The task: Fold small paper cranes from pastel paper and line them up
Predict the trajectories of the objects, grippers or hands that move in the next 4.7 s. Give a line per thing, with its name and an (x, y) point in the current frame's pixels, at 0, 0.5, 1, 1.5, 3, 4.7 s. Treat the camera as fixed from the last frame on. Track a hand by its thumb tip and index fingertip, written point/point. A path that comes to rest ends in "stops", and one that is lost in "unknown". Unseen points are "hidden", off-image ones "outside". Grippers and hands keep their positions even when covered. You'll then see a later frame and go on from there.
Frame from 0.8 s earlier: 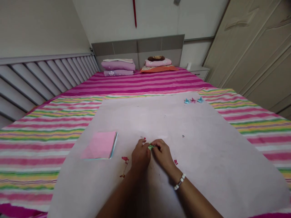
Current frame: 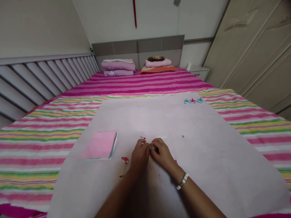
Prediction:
green paper crane: (151, 147) (146, 146) (146, 146) (147, 148) (150, 150) (178, 99)
left hand: (147, 147)/(151, 147) (145, 148)/(145, 139) (145, 147)/(147, 143) (145, 145)/(146, 141) (147, 149)/(150, 151) (140, 154)/(141, 148)
right hand: (153, 148)/(150, 147) (151, 146)/(149, 148) (150, 150)/(145, 153) (153, 151)/(147, 147) (153, 150)/(151, 155) (178, 103)/(178, 103)

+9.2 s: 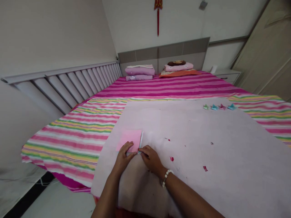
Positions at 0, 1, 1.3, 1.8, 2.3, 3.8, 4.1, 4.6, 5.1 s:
pink paper sheet: (130, 139) (130, 139) (130, 139) (130, 140) (127, 137) (189, 175) (184, 178) (181, 169) (179, 166)
left hand: (135, 152)/(134, 144) (134, 150)/(134, 144) (134, 150)/(133, 144) (134, 149)/(136, 150) (120, 139)/(122, 140) (147, 148)/(160, 153) (169, 166)/(172, 165) (166, 164)/(163, 170) (166, 163)/(162, 175)
right hand: (142, 154)/(136, 150) (142, 154)/(136, 151) (142, 154)/(136, 151) (142, 154)/(136, 151) (142, 154)/(138, 149) (197, 169)/(191, 162) (196, 166)/(194, 153) (196, 166)/(196, 175) (195, 164)/(197, 174)

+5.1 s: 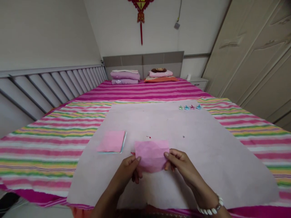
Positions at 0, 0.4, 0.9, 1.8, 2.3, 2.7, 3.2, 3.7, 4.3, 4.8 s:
pink paper sheet: (152, 156) (150, 154) (149, 155) (149, 158) (151, 162) (151, 163) (153, 175) (152, 154) (146, 148) (146, 149)
left hand: (142, 156)/(139, 167) (142, 156)/(142, 158) (141, 153)/(141, 169) (143, 157)/(142, 146) (149, 159)/(152, 160) (143, 157)/(142, 162) (152, 167)/(142, 175) (149, 150)/(153, 157) (144, 147)/(149, 146) (145, 148)/(150, 147)
right hand: (164, 152)/(167, 161) (164, 151)/(162, 156) (156, 158)/(160, 140) (156, 160)/(151, 159) (152, 158)/(151, 161) (159, 155)/(160, 160) (156, 156)/(159, 159) (157, 156)/(153, 151) (158, 164)/(157, 141) (156, 165)/(151, 153)

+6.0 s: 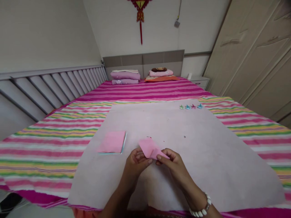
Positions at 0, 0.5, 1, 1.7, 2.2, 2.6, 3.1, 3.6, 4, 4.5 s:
pink paper sheet: (151, 150) (148, 147) (145, 147) (147, 149) (148, 148) (149, 151) (151, 153) (154, 157) stops
left hand: (154, 159)/(148, 147) (150, 157)/(151, 157) (146, 154)/(144, 154) (147, 156)/(140, 157) (147, 155)/(139, 146) (145, 154)/(134, 154) (146, 155)/(133, 157) (150, 159)/(148, 151) (149, 160)/(148, 151) (148, 158)/(148, 156)
right hand: (158, 155)/(160, 160) (159, 154)/(159, 158) (159, 155)/(160, 157) (153, 160)/(153, 153) (148, 158)/(152, 164) (153, 166)/(157, 172) (162, 155)/(159, 148) (160, 149)/(158, 144) (159, 153)/(158, 149) (160, 154)/(157, 149)

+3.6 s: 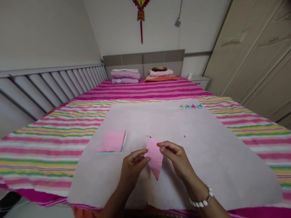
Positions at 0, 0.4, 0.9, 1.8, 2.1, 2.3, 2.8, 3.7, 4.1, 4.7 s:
pink paper sheet: (154, 156) (154, 156) (154, 156) (155, 170) (155, 171) (154, 165) (154, 154) (150, 162) (155, 156) (158, 167)
left hand: (150, 158)/(148, 151) (149, 159)/(147, 151) (148, 157)/(148, 155) (153, 163)/(152, 165) (150, 163)/(148, 165) (147, 159)/(144, 161) (148, 157)/(147, 158) (151, 149)/(149, 153) (153, 158)/(152, 157) (152, 164)/(150, 168)
right hand: (160, 148)/(158, 144) (159, 152)/(158, 148) (160, 153)/(157, 148) (151, 162)/(153, 167) (156, 159)/(158, 163) (165, 148)/(167, 151) (151, 156)/(153, 159) (148, 164)/(156, 168) (153, 156)/(158, 162) (159, 149)/(160, 161)

